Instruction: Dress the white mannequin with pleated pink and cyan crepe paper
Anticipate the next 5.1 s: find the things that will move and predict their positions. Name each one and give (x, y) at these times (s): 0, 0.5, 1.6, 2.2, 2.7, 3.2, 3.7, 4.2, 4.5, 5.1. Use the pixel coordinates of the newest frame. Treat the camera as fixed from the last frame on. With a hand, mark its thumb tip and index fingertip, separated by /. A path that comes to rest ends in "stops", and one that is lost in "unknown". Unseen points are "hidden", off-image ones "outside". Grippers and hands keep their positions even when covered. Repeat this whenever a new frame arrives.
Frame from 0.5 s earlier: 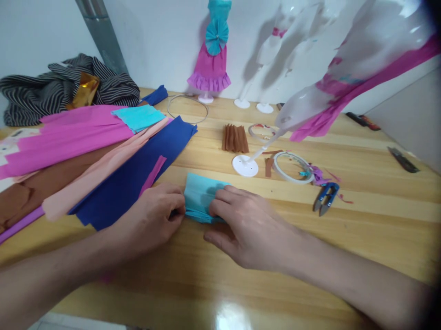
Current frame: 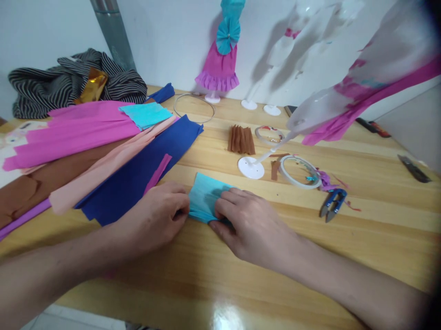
left hand: (184, 208)/(185, 222) (185, 208)/(184, 223) (193, 217)/(192, 223) (192, 223)/(188, 222) (188, 213)/(188, 222) (188, 213)/(194, 213) (185, 212)/(189, 216) (189, 211)/(189, 220) (189, 211)/(188, 220) (193, 207)/(194, 218)
right hand: (213, 219)/(219, 221) (205, 226)/(213, 225) (209, 219)/(214, 227) (215, 214)/(219, 223) (218, 215)/(219, 221) (218, 215)/(218, 215) (218, 215)/(220, 220) (216, 214)/(222, 220) (223, 216)/(223, 221) (223, 214)/(222, 222)

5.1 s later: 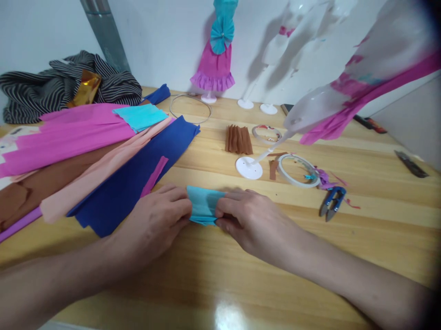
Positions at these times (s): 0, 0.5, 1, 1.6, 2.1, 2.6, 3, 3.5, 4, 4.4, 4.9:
pleated cyan crepe paper: (204, 206) (204, 207) (203, 206) (203, 209) (203, 209) (204, 209) (204, 209) (204, 209) (204, 210) (207, 212) (213, 216)
left hand: (191, 211)/(192, 223) (186, 213)/(188, 222) (185, 214)/(191, 215) (183, 214)/(187, 217) (186, 212)/(185, 221) (188, 212)/(186, 225) (187, 213)/(190, 221) (185, 212)/(193, 211) (187, 210)/(190, 219) (189, 209)/(190, 221) (184, 208)/(195, 218)
right hand: (221, 217)/(221, 225) (221, 217)/(224, 222) (223, 218)/(220, 214) (222, 216)/(223, 218) (223, 218)/(222, 222) (225, 215)/(224, 222) (222, 215)/(224, 221) (223, 216)/(221, 216) (222, 214)/(223, 222) (218, 202)/(214, 203) (220, 194)/(215, 197)

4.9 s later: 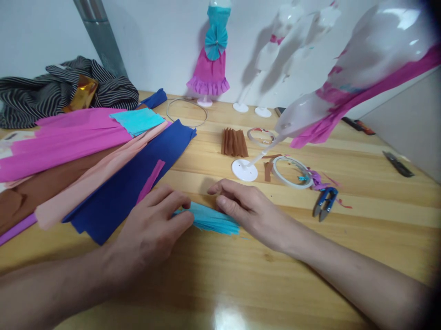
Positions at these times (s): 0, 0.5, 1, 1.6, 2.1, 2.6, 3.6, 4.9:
pleated cyan crepe paper: (209, 219) (203, 200) (197, 185) (195, 183) (196, 186) (198, 188) (200, 210) (199, 208)
left hand: (181, 211)/(192, 221) (181, 200)/(183, 206) (173, 191)/(176, 197) (169, 189)/(174, 195) (171, 190)/(174, 198) (171, 191)/(176, 198) (186, 209)/(187, 220) (177, 216)/(183, 221)
right hand: (216, 197)/(211, 200) (241, 177)/(229, 185) (232, 180)/(233, 193) (226, 183)/(231, 186) (236, 183)/(237, 194) (236, 181)/(229, 176) (212, 212)/(212, 218) (214, 211)/(212, 218)

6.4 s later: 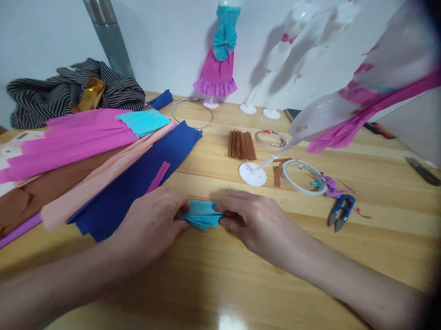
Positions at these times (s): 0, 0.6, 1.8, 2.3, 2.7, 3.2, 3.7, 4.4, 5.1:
pleated cyan crepe paper: (203, 214) (203, 215) (214, 220) (216, 222) (212, 218) (207, 216) stops
left hand: (180, 217)/(184, 217) (179, 217)/(184, 219) (186, 213)/(194, 226) (184, 216)/(194, 231) (184, 212)/(188, 227) (185, 217)/(192, 223) (188, 217)/(188, 227) (184, 221)/(191, 218) (185, 222)/(189, 219)
right hand: (229, 216)/(218, 217) (230, 218)/(223, 219) (221, 213)/(215, 203) (222, 209)/(223, 203) (231, 205)/(226, 204) (207, 234)/(220, 224) (215, 220)/(216, 227) (219, 217)/(223, 225) (223, 219)/(221, 219)

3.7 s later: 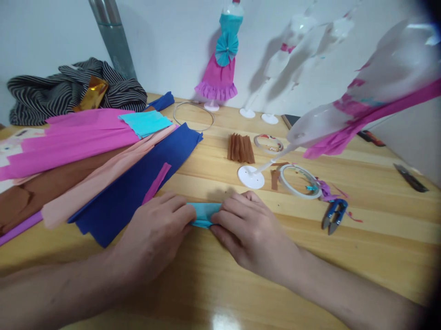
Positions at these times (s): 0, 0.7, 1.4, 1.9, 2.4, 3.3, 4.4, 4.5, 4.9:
left hand: (189, 217)/(188, 228) (185, 222)/(191, 219) (185, 223)/(189, 220) (184, 223)/(186, 224) (184, 222)/(184, 229) (185, 217)/(185, 225) (187, 216)/(193, 219) (187, 216)/(192, 219) (184, 216)/(188, 220)
right hand: (215, 221)/(216, 228) (219, 219)/(222, 226) (223, 221)/(220, 220) (225, 222)/(222, 219) (224, 220)/(223, 223) (219, 221)/(221, 227) (221, 217)/(217, 219) (221, 218)/(219, 220) (222, 219)/(222, 221)

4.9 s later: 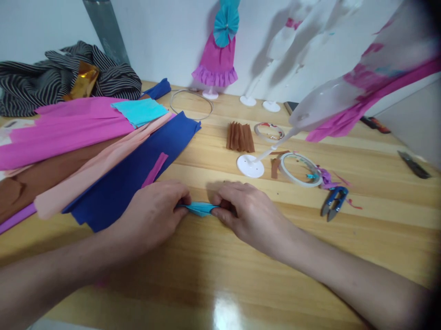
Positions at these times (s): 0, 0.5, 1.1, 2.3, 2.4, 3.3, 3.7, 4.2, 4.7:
pleated cyan crepe paper: (201, 209) (201, 206) (210, 209) (252, 164) (262, 151) hidden (297, 62) (206, 182) (200, 178)
left hand: (181, 206)/(185, 209) (183, 200)/(184, 211) (194, 202)/(198, 211) (245, 161)/(237, 173) (251, 151)/(247, 154) unknown
right hand: (220, 207)/(219, 209) (218, 205)/(218, 210) (203, 213)/(203, 204) (281, 159)/(267, 166) (301, 150)/(287, 157) unknown

